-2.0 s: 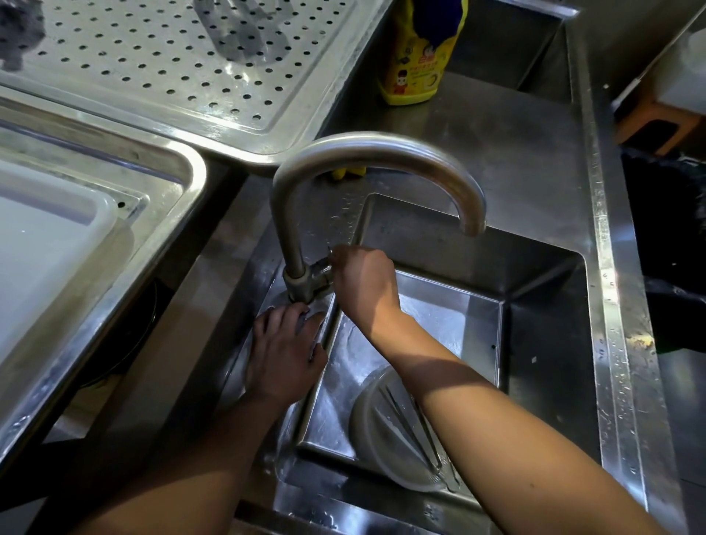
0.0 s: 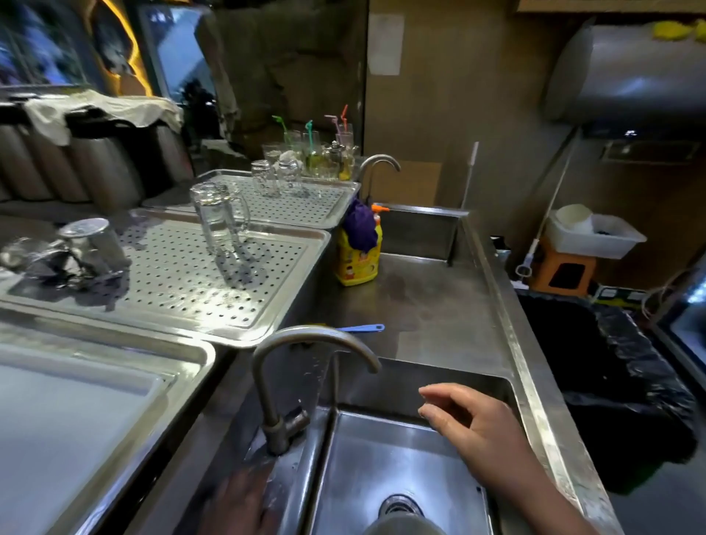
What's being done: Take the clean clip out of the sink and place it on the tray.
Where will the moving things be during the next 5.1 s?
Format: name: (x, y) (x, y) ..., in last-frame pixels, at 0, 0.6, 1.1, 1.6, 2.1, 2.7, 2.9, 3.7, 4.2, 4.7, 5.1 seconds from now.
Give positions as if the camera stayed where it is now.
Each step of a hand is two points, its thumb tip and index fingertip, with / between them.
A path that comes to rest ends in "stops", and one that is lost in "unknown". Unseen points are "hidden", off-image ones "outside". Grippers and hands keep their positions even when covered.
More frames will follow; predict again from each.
thin metal tongs: outside outside outside outside outside outside outside (368, 513) (353, 489) (343, 455) (42, 442)
wide shiny metal tongs: outside outside outside outside outside outside outside (397, 507) (392, 482) (389, 450) (139, 431)
white plastic tongs: outside outside outside outside outside outside outside outside (468, 490) (485, 441) (320, 427)
right hand: (425, 416)/(420, 404) outside outside outside outside outside outside outside outside/(477, 525) (465, 495)/(479, 480) (298, 512)/(309, 457)

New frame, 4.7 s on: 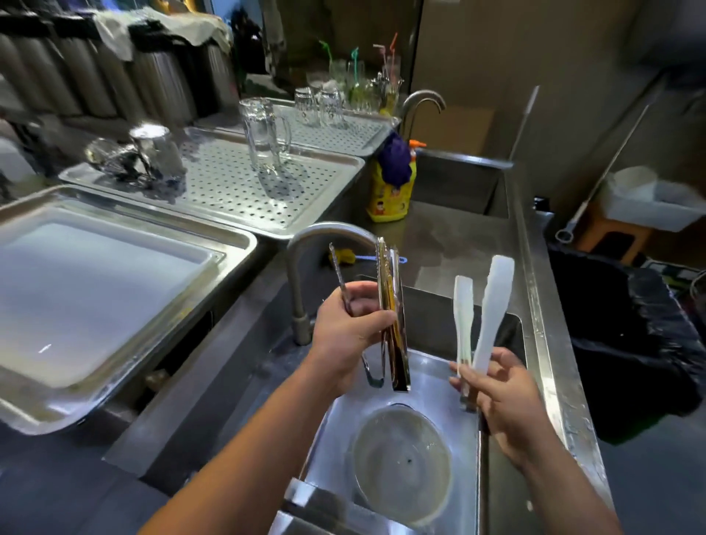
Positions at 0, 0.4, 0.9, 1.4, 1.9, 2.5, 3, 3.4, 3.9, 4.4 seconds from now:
thin metal tongs: (355, 314) (143, 240) outside outside outside outside (8, 250) outside outside outside
wide shiny metal tongs: (393, 315) (215, 241) (29, 243) (15, 265) (16, 274) (3, 258) (27, 273) (35, 271) (41, 274) (42, 276)
white plastic tongs: (478, 327) (346, 254) (82, 216) (90, 253) (96, 281) (69, 289) stops
left hand: (390, 316)/(377, 290) (206, 247)/(181, 212) (12, 238)/(4, 212) (4, 251)/(10, 232) (10, 258)/(15, 236) outside/(21, 224) (14, 262)/(21, 210) outside/(4, 229) (1, 263)/outside (5, 266)/(4, 248)
right hand: (453, 367)/(467, 359) (318, 317)/(329, 285) (89, 258)/(111, 267) (84, 280)/(105, 270) (69, 310)/(120, 288) outside outside/(46, 261) outside/(55, 275) outside/(63, 278) (3, 281)/(48, 288)

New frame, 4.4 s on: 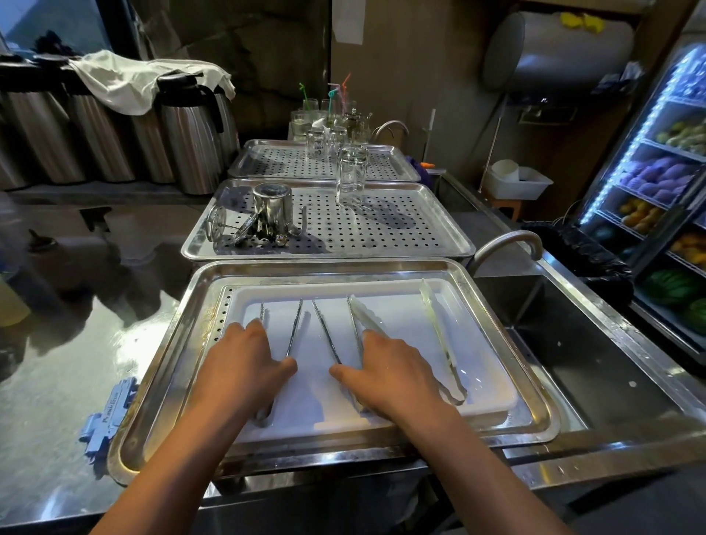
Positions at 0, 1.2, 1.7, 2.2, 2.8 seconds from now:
left hand: (288, 355)/(261, 341) (242, 356)/(227, 327) (221, 366)/(215, 340) (223, 366)/(217, 340) (226, 379)/(219, 344)
right hand: (332, 363)/(361, 356) (415, 346)/(450, 325) (400, 351)/(435, 340) (395, 352)/(436, 340) (448, 351)/(458, 334)

